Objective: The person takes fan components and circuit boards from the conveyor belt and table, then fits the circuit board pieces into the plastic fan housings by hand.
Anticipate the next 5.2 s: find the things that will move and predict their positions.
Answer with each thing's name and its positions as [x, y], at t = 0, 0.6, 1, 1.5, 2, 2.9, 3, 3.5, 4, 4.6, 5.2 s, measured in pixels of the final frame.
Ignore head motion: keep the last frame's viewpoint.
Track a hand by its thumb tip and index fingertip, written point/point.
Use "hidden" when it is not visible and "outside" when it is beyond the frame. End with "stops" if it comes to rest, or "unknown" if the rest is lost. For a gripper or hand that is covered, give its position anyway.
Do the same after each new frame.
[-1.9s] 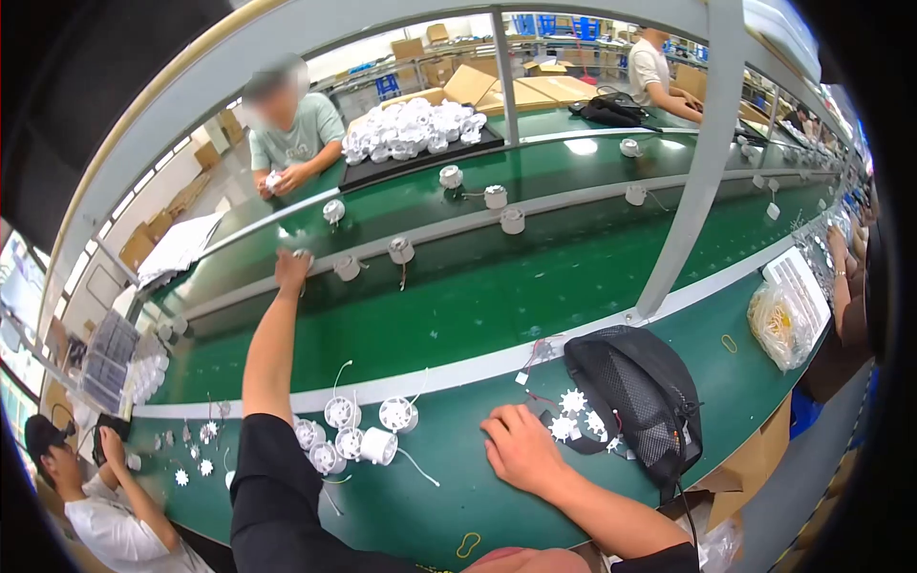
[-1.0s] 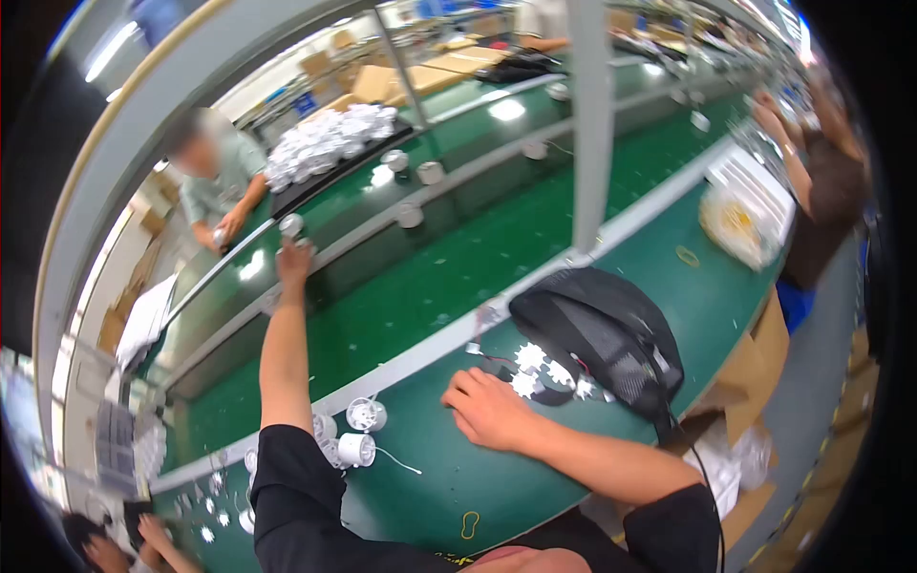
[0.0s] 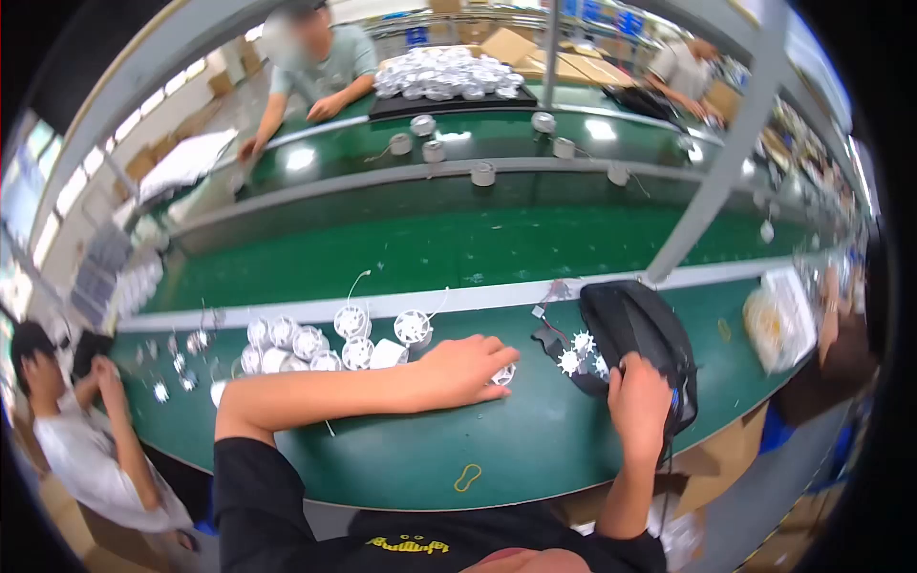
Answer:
star-shaped circuit board with wires: hidden [490, 369] [488, 339] [499, 343] [528, 321] [501, 356] [502, 358] [506, 357] [508, 354] [503, 361] [502, 362]
left hand: [505, 374]/[510, 346] [483, 346]/[502, 355] [466, 350]/[473, 352] [474, 354]/[479, 344] [481, 365]/[476, 351] [476, 366]/[469, 362] [476, 367]/[469, 363] [476, 369]/[474, 357] [495, 376]/[499, 345] [485, 374]/[492, 346] [484, 372]/[493, 344]
right hand: [619, 372]/[627, 370] [469, 407]/[453, 399] [484, 343]/[483, 331] [492, 345]/[491, 342] [528, 314]/[520, 319] [505, 357]/[509, 362] [505, 357]/[508, 361] [509, 355]/[509, 349] [508, 351]/[504, 339] [516, 372]/[502, 342] [514, 370]/[500, 333]

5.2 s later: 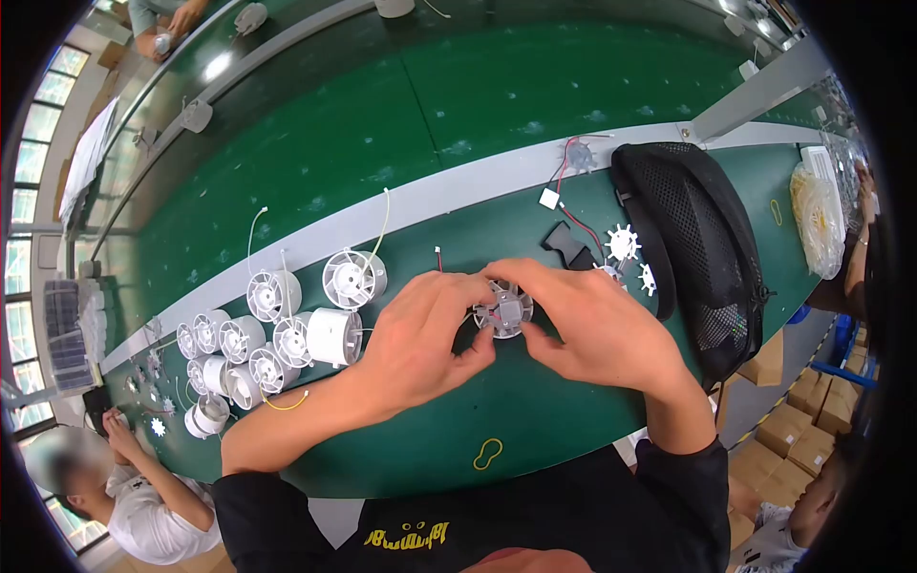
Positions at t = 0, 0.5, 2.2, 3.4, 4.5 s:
white plastic fan housing: [503, 309] [503, 309] [202, 80] hidden hidden
star-shaped circuit board with wires: [506, 309] [506, 309] [204, 77] hidden hidden
star-shaped circuit board with wires: [622, 242] [622, 242] [622, 242] [600, 237] [584, 179]
left hand: [479, 327]/[486, 294] [477, 326]/[482, 295] [207, 76]/[193, 86] [553, 315]/[570, 265] [526, 395]/[527, 371]
right hand: [528, 327]/[496, 274] [529, 324]/[495, 272] [464, 314]/[459, 259] [624, 231]/[620, 220] [596, 237]/[597, 228]

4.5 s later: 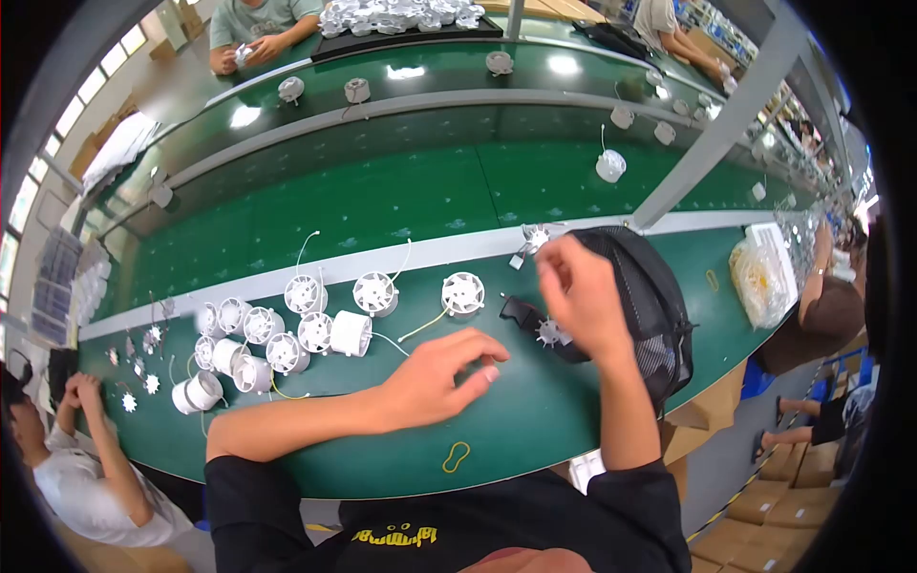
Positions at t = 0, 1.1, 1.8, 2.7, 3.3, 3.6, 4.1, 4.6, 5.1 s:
star-shaped circuit board with wires: [537, 239] [473, 313] [480, 340] [475, 298] [475, 297] [474, 297] [475, 303] [473, 303] [466, 309]
left hand: [493, 374]/[494, 360] [459, 322]/[461, 331] [458, 343]/[459, 317] [447, 304]/[451, 289] [447, 305]/[443, 297] [449, 300]/[448, 289] [445, 313]/[442, 304] [445, 311]/[439, 307] [445, 320]/[440, 301]
right hand: [543, 273]/[543, 266] [486, 311]/[479, 286] [484, 332]/[482, 331] [488, 304]/[488, 300] [482, 300]/[486, 292] [482, 300]/[487, 292] [485, 304]/[486, 291] [482, 305]/[484, 290] [479, 313]/[477, 299]

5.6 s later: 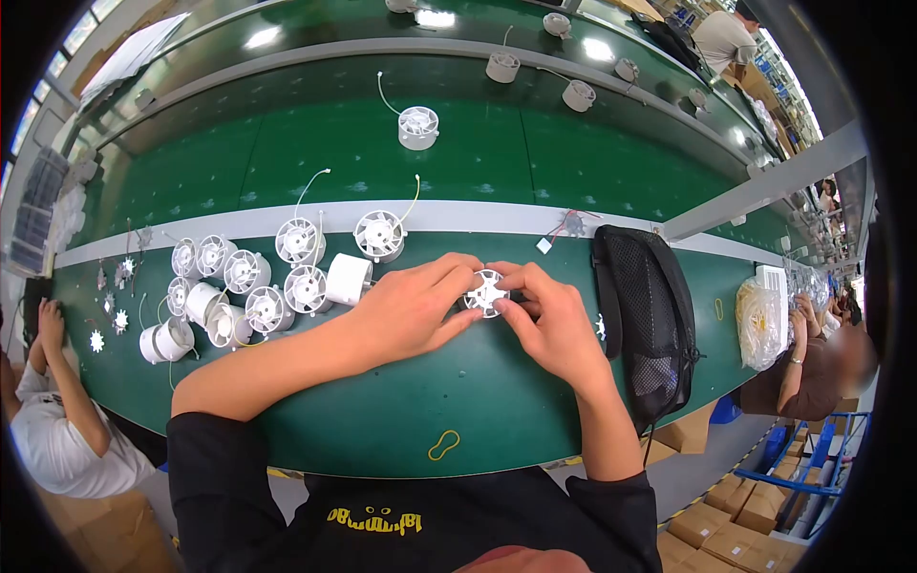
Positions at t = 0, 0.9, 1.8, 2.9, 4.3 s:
white plastic fan housing: [486, 294] [479, 300] [480, 295] [305, 32] hidden
star-shaped circuit board with wires: [487, 292] [480, 299] [482, 293] [309, 29] hidden
star-shaped circuit board with wires: hidden hidden hidden [611, 332] [491, 296]
left hand: [469, 319]/[470, 288] [461, 314]/[467, 286] [458, 314]/[462, 300] [307, 42]/[305, 31] [487, 317]/[507, 337]
right hand: [503, 305]/[506, 288] [498, 317]/[491, 278] [492, 310]/[484, 268] [667, 241]/[668, 234] [497, 336]/[503, 332]

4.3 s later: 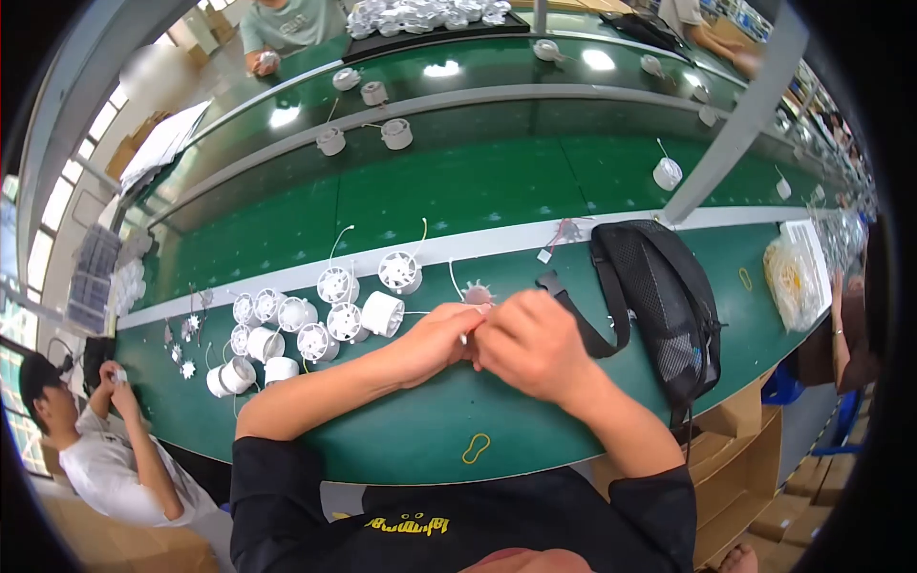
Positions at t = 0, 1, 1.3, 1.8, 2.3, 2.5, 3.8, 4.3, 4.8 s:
white plastic fan housing: [465, 313] [465, 313] [465, 313] [475, 327] [492, 339] [498, 338] [503, 331] [503, 327] [496, 328]
star-shaped circuit board with wires: [477, 298] [477, 323] [488, 322] [509, 309] [503, 303] [500, 320] [511, 289] [503, 323] [495, 325]
left hand: [485, 320]/[508, 335] [473, 337]/[473, 362] [477, 342]/[478, 361] [479, 335]/[486, 324] [479, 353]/[492, 324] [480, 341]/[486, 322] [478, 331]/[472, 325] [477, 332]/[473, 324] [472, 331]/[464, 323]
right hand: [495, 334]/[495, 327] [490, 342]/[470, 300] [491, 340]/[485, 310] [515, 310]/[513, 303] [516, 289]/[514, 298] [510, 320]/[515, 328] [516, 286]/[517, 288] [511, 325]/[517, 322] [504, 323]/[510, 325]

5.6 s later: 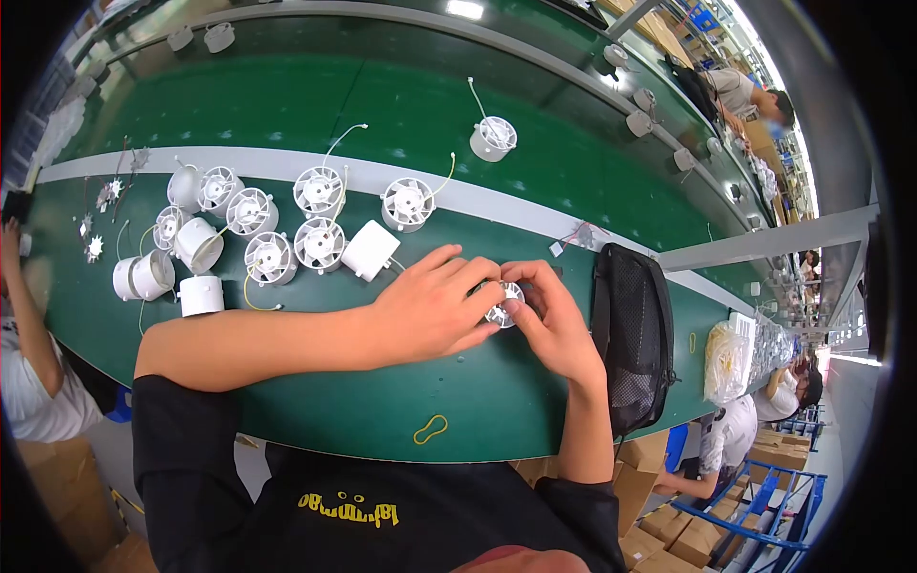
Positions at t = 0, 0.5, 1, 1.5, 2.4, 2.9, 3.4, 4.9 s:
white plastic fan housing: [503, 304] [491, 289] [351, 2] outside hidden hidden hidden hidden
white plastic fan housing: [493, 139] [493, 139] [493, 139] [493, 139] [547, 280] [511, 289] [511, 289] hidden
star-shaped circuit board with wires: [504, 302] [492, 287] outside outside hidden hidden hidden hidden
star-shaped circuit board with wires: [583, 235] [583, 235] [572, 274] [561, 278] [587, 291] [585, 276] [586, 239] [521, 263]
left hand: [486, 327]/[500, 294] [467, 322]/[496, 261] [363, 10]/outside outside [508, 255]/[512, 223] [576, 278]/[577, 267] [579, 249]/[573, 228] [539, 270]/[551, 255]
right hand: [507, 305]/[506, 278] [594, 270]/[601, 240] [601, 282]/[605, 257] [602, 274]/[604, 269] [659, 255]/[650, 244] [649, 250]/[640, 243] [596, 263]/[586, 268] [567, 285]/[576, 266]

